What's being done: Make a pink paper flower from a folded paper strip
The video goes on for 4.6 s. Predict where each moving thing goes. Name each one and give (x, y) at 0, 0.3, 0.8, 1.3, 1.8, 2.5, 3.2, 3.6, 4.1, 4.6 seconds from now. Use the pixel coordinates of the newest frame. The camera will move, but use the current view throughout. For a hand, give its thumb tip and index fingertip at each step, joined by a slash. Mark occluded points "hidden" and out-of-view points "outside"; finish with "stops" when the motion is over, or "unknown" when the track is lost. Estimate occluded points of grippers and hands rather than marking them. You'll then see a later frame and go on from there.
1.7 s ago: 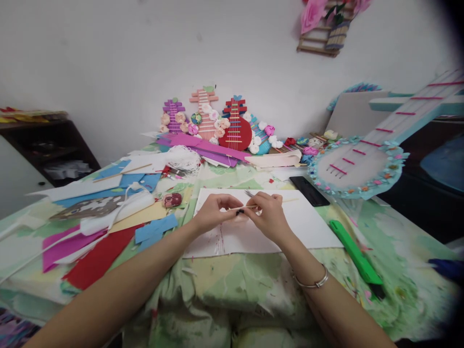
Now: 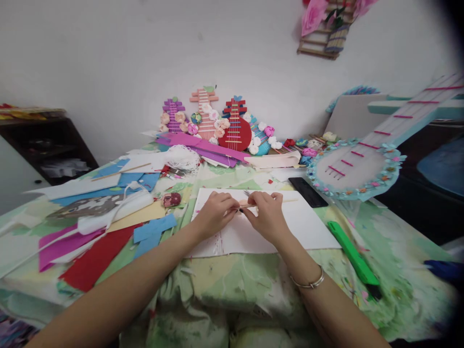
thin wooden skewer: (268, 203) (267, 203) (263, 204) (265, 204) (265, 207) (268, 208) (270, 206) (270, 204) (269, 204) (247, 179)
left hand: (236, 209)/(237, 211) (235, 210)/(236, 213) (237, 211)/(234, 214) (234, 211)/(232, 214) (233, 207)/(233, 212) (237, 204)/(236, 209) (236, 204)/(237, 209) (237, 205)/(236, 208) (233, 205)/(236, 209) (237, 202)/(232, 203)
right hand: (246, 206)/(250, 205) (244, 206)/(249, 208) (243, 208)/(247, 208) (241, 208)/(250, 209) (240, 208)/(250, 209) (247, 207)/(254, 208) (247, 206)/(255, 207) (245, 205)/(253, 207) (247, 205)/(253, 207) (262, 197)/(266, 186)

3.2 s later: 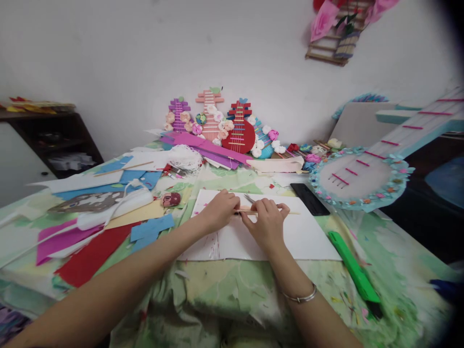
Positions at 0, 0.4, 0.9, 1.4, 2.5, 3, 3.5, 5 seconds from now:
pale pink paper flower: (244, 208) (244, 207) (243, 208) (234, 210) (241, 210) (241, 211) (241, 210) (240, 219)
thin wooden skewer: (270, 212) (269, 211) (269, 210) (247, 184) (242, 178) (243, 179) (242, 179) (258, 188)
left hand: (235, 208)/(236, 213) (236, 209)/(235, 212) (232, 209)/(235, 213) (237, 206)/(231, 207) (237, 208)/(237, 208) (238, 209)/(238, 208) (239, 209)/(238, 208) (244, 217)/(240, 218)
right hand: (246, 210)/(254, 212) (245, 210)/(253, 212) (246, 210)/(252, 212) (261, 202)/(266, 191) unknown

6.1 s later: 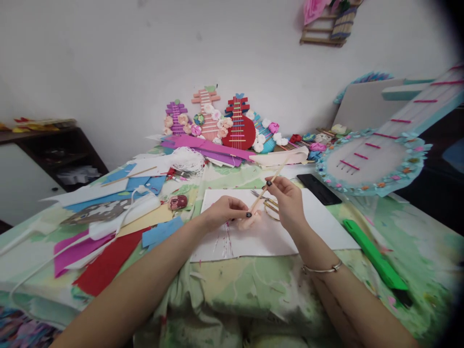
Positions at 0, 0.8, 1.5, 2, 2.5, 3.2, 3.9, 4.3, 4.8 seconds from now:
pale pink paper flower: (249, 219) (249, 213) (248, 214) (244, 207) (245, 208) (239, 204) (249, 216) stops
thin wooden skewer: (267, 187) (272, 185) (246, 182) (255, 182) (256, 184) (259, 185) (253, 184) stops
left hand: (252, 215)/(248, 217) (244, 209)/(245, 206) (251, 206)/(247, 204) (242, 194)/(239, 193) (244, 198)/(237, 195) (234, 192)/(227, 193) (247, 203)/(245, 203) stops
right hand: (268, 183)/(268, 181) (269, 191)/(266, 189) (250, 203)/(250, 205) (256, 201)/(258, 203) (256, 204)/(260, 206) (256, 204)/(261, 205) (249, 207)/(247, 203) (251, 205)/(252, 206) (251, 204)/(253, 206)

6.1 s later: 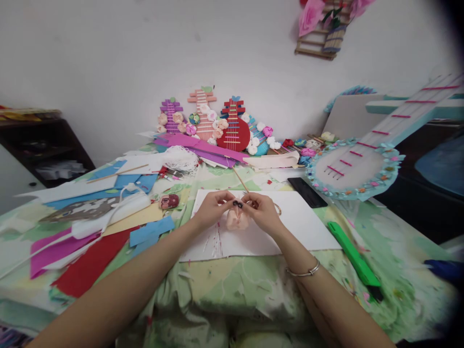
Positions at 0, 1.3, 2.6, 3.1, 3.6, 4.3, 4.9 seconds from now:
thin wooden skewer: (244, 187) (244, 188) (249, 192) (247, 199) stops
left hand: (239, 201)/(237, 206) (237, 204)/(232, 203) (235, 199)/(233, 199) (234, 204)/(237, 199) (234, 203)/(236, 197) (232, 195)/(233, 197) (235, 198)/(235, 201)
right hand: (241, 204)/(242, 207) (239, 205)/(244, 208) (260, 205)/(243, 189) (260, 202)/(247, 199) (255, 200)/(247, 200) stops

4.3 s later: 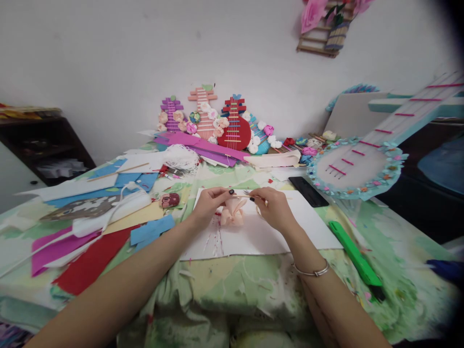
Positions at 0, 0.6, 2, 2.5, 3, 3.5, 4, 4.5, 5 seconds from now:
pale pink paper flower: (233, 212) (234, 213) (236, 214) (237, 214) (237, 215) (237, 214) (238, 212) (238, 211) (239, 204)
thin wooden skewer: (249, 196) (251, 197) (268, 200) stops
left hand: (233, 193)/(234, 196) (235, 197)/(235, 200) (240, 204)/(240, 203) (241, 207)/(241, 205) (240, 206)/(240, 206) (242, 206)/(240, 206) (239, 209)/(240, 211) (242, 208)/(239, 209) (241, 206)/(236, 207)
right hand: (257, 198)/(249, 198) (257, 198)/(251, 198) (245, 200)/(255, 205) (243, 202)/(255, 207) (245, 204)/(254, 205) (246, 204)/(254, 204) stops

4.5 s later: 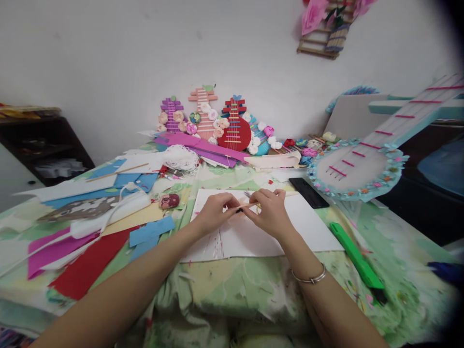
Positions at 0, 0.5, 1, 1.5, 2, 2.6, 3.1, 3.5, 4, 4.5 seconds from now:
pale pink paper flower: (239, 213) (240, 205) (239, 207) (248, 207) (238, 201) (234, 215) (236, 214) (235, 216) (237, 208) (234, 210)
thin wooden skewer: (266, 201) (266, 202) (265, 210) (268, 219) (263, 201) (262, 202) (261, 202) (263, 202) (263, 201) (262, 212)
left hand: (243, 209)/(239, 211) (242, 208)/(237, 208) (238, 207)/(235, 211) (245, 214)/(243, 222) (235, 202)/(238, 205) (235, 212)/(235, 215) (239, 213)/(234, 215) (238, 211)/(237, 212) (234, 207)/(231, 211) (234, 205)/(232, 209)
right hand: (245, 206)/(252, 205) (245, 206)/(251, 205) (246, 201)/(248, 207) (253, 200)/(254, 207) (253, 202)/(258, 197) (253, 203)/(255, 208) (254, 202)/(254, 207) (256, 202)/(256, 205) (250, 203)/(253, 206) (271, 195)/(267, 194)

